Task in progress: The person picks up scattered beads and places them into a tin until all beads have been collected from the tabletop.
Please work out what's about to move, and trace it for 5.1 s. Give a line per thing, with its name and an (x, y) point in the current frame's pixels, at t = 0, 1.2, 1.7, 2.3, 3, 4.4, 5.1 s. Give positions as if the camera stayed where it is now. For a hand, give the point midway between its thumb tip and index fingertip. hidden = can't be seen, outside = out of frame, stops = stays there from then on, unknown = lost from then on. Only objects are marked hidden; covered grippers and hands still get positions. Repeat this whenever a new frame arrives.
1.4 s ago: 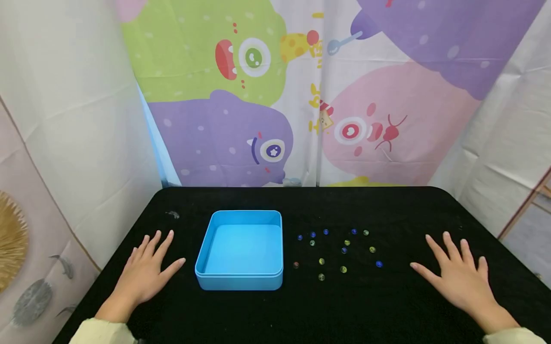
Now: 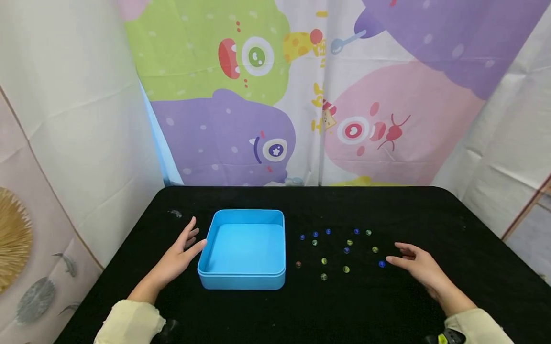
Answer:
blue glass marble: (381, 264) (381, 263) (381, 263) (381, 255) (369, 247) (331, 236) (311, 230)
left hand: (201, 224) (208, 234) (208, 234) unknown
right hand: (382, 245) (372, 258) (371, 259) (371, 252) (360, 242) (324, 232) (304, 226)

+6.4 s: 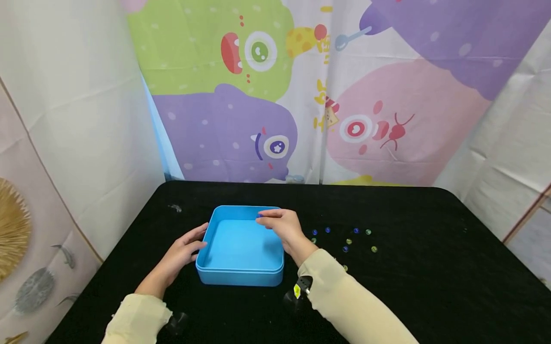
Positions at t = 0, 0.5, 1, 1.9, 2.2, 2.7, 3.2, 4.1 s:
blue glass marble: (259, 216) (250, 225) (208, 260) stops
right hand: (257, 213) (252, 213) (258, 214) (277, 225) (284, 229) (300, 234) (311, 239) (335, 241)

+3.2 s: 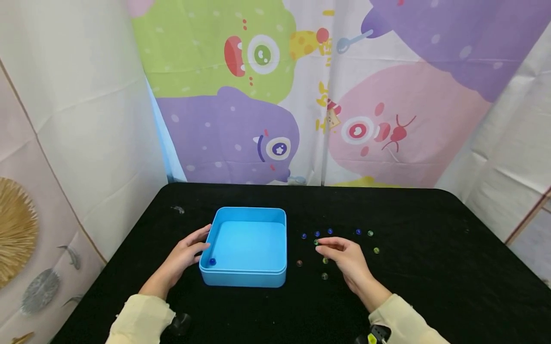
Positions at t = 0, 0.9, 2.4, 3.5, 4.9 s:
yellow-green glass marble: (376, 250) (376, 250) (376, 250) (375, 250) (360, 239)
right hand: (313, 240) (337, 242) (368, 236) (366, 246) (352, 235)

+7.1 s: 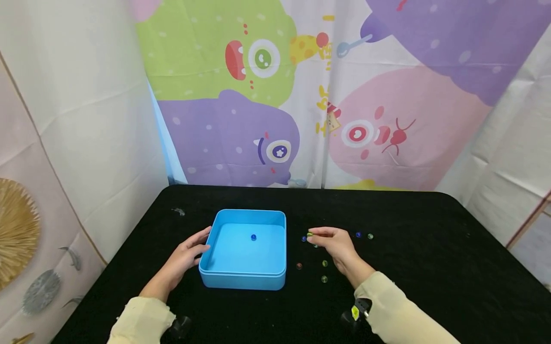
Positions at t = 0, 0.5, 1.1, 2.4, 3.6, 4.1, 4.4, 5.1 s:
yellow-green glass marble: (309, 234) (294, 232) (281, 230) (268, 223) (229, 248) stops
right hand: (305, 231) (291, 228) (276, 227) (261, 220) (280, 228) (290, 234) (297, 237) (321, 239)

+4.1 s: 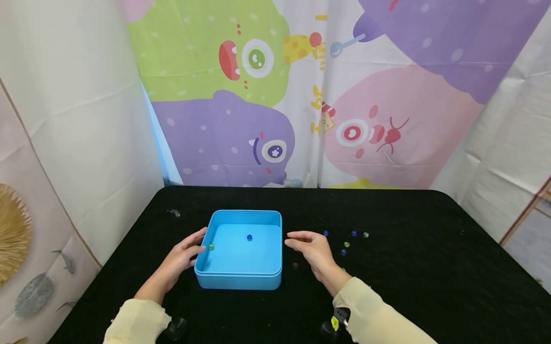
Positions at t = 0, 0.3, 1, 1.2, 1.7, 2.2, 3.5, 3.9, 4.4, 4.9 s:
right hand: (285, 233) (293, 237) (316, 238) (323, 236) (337, 231) (349, 227) (360, 232) (359, 232) (358, 234) (350, 236)

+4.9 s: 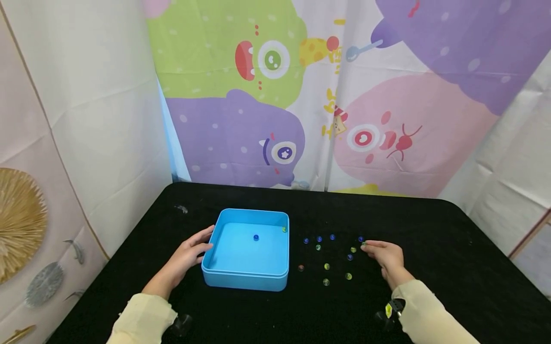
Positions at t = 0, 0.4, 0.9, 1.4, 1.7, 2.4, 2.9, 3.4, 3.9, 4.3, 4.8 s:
green glass marble: (363, 244) (356, 243) (344, 239) (332, 234) (323, 231) (303, 227) (288, 229) (279, 229) (276, 228) (249, 252) (249, 252)
right hand: (357, 242) (349, 240) (338, 237) (326, 232) (317, 229) (298, 225) (283, 227) (273, 226) (270, 224) (269, 222) (275, 226)

